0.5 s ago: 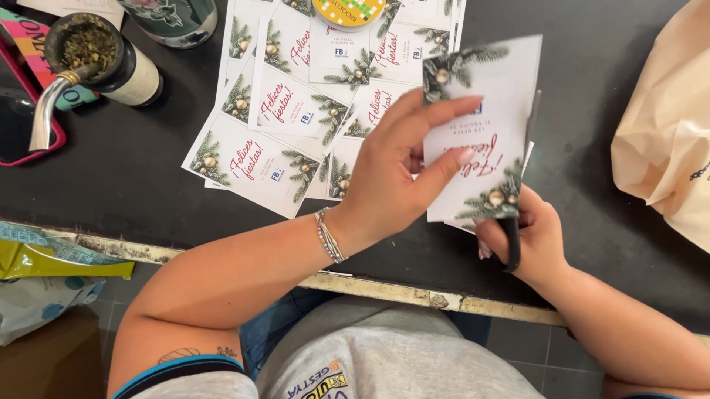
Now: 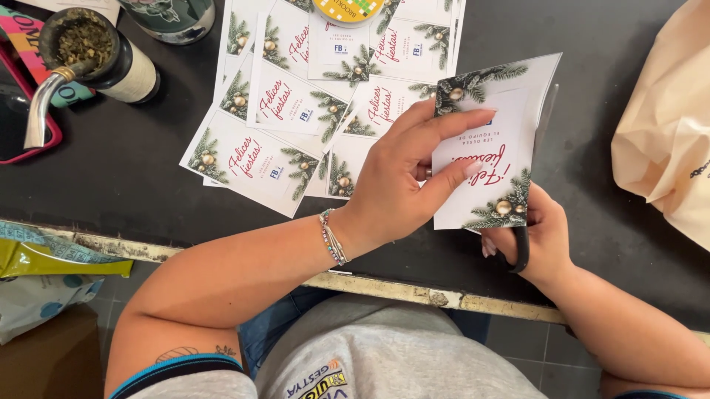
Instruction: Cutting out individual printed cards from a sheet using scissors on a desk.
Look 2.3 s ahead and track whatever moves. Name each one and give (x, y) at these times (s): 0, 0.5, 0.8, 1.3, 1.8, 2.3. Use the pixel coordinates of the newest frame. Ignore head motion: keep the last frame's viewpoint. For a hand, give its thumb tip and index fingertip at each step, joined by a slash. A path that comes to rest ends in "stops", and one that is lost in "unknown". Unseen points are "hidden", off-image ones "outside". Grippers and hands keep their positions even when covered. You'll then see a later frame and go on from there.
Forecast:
printed holiday greeting card: (488, 146) (488, 147) (487, 147) (487, 146) (495, 167) (495, 177)
black-handled scissors: (528, 199) (527, 200) (526, 201) (526, 200) (534, 196) (540, 188)
left hand: (470, 166)/(482, 116) (470, 165)/(484, 118) (470, 164)/(483, 115) (471, 164)/(482, 114) (474, 184)/(492, 138) (475, 191)/(492, 151)
right hand: (484, 219)/(493, 214) (483, 218)/(492, 210) (482, 219)/(492, 213) (481, 221)/(493, 214) (504, 249)/(498, 201) (488, 217)/(502, 194)

